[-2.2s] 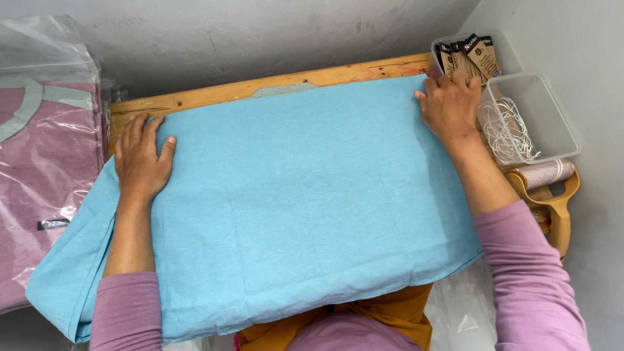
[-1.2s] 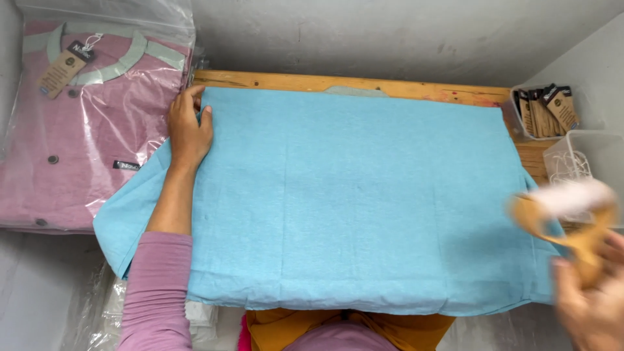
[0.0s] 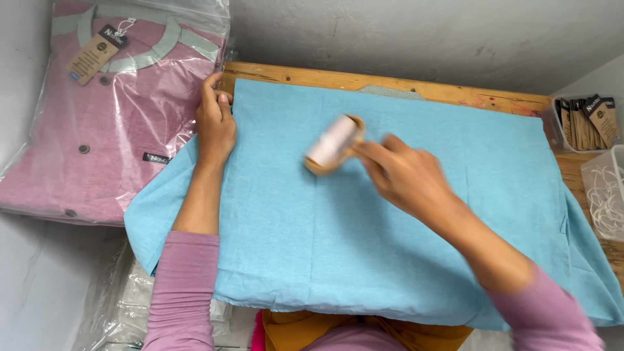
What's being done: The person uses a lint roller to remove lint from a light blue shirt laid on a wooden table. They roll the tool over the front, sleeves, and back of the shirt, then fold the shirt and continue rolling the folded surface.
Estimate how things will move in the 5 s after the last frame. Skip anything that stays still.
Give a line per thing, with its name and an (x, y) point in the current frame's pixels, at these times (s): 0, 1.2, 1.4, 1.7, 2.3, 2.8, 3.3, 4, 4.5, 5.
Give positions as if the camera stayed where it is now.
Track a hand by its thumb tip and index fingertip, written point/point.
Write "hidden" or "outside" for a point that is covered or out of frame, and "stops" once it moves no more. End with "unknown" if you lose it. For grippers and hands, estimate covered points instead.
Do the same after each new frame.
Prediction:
lint roller with yellow handle: (341, 147) (361, 117) (450, 202) (457, 173) (512, 260) (480, 121) (544, 215) (571, 308) (528, 149) (456, 256)
left hand: (220, 97)/(221, 74) (243, 107)/(235, 75) (242, 107)/(235, 77) (246, 110)/(238, 78) (244, 109)/(238, 78) (245, 109)/(240, 79) (247, 111)/(242, 81) (245, 113)/(241, 82) (244, 116)/(243, 88) (216, 150)/(223, 139)
right hand: (366, 160)/(357, 154) (383, 135)/(375, 119) (481, 232)/(470, 205) (481, 207)/(472, 185) (549, 309)/(532, 269) (490, 149)/(489, 122) (560, 255)/(552, 223) outside/(593, 325) (529, 184)/(534, 154) (503, 287)/(479, 261)

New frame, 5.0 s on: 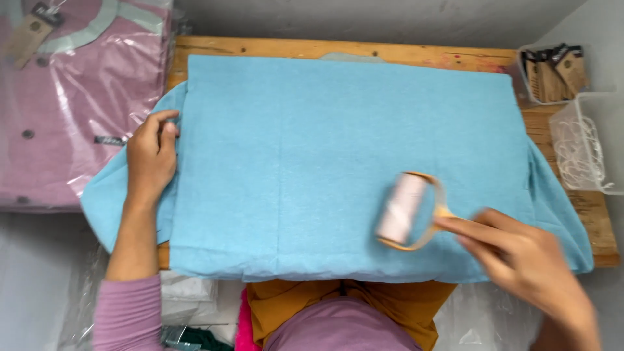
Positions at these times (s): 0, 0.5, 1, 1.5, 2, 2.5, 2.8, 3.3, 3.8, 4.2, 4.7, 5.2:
lint roller with yellow handle: (417, 214) (236, 175) (256, 212) (411, 215) (343, 180) (440, 193) (439, 176) (444, 147) (503, 136) (506, 163) (453, 157) (473, 183)
left hand: (169, 125)/(176, 113) (143, 119)/(153, 107) (152, 120)/(164, 108) (193, 138)/(179, 111) (200, 94)/(186, 75) stops
right hand: (463, 240)/(439, 217) (270, 185)/(252, 179) (290, 220)/(273, 216) (457, 230)/(433, 216) (375, 192)/(355, 181) (485, 212)/(459, 193) (456, 220)/(449, 185) (463, 189)/(455, 155) (507, 170)/(508, 140) (510, 203)/(512, 173) (469, 199)/(463, 166) (493, 223)/(487, 193)

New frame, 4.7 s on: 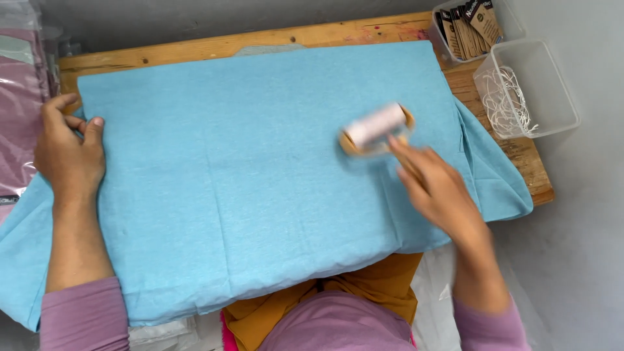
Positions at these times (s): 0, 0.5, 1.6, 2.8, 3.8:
lint roller with yellow handle: (380, 134) (404, 155) (307, 230) (423, 147) (523, 147)
left hand: (95, 121)/(73, 100) (93, 122)/(71, 100) (56, 257)/(32, 229) (114, 211)/(79, 182) (104, 205)/(78, 183)
right hand: (403, 173)/(391, 140) (429, 191)/(419, 162) (350, 232)/(321, 234) (450, 177)/(437, 154) (491, 187)/(507, 182)

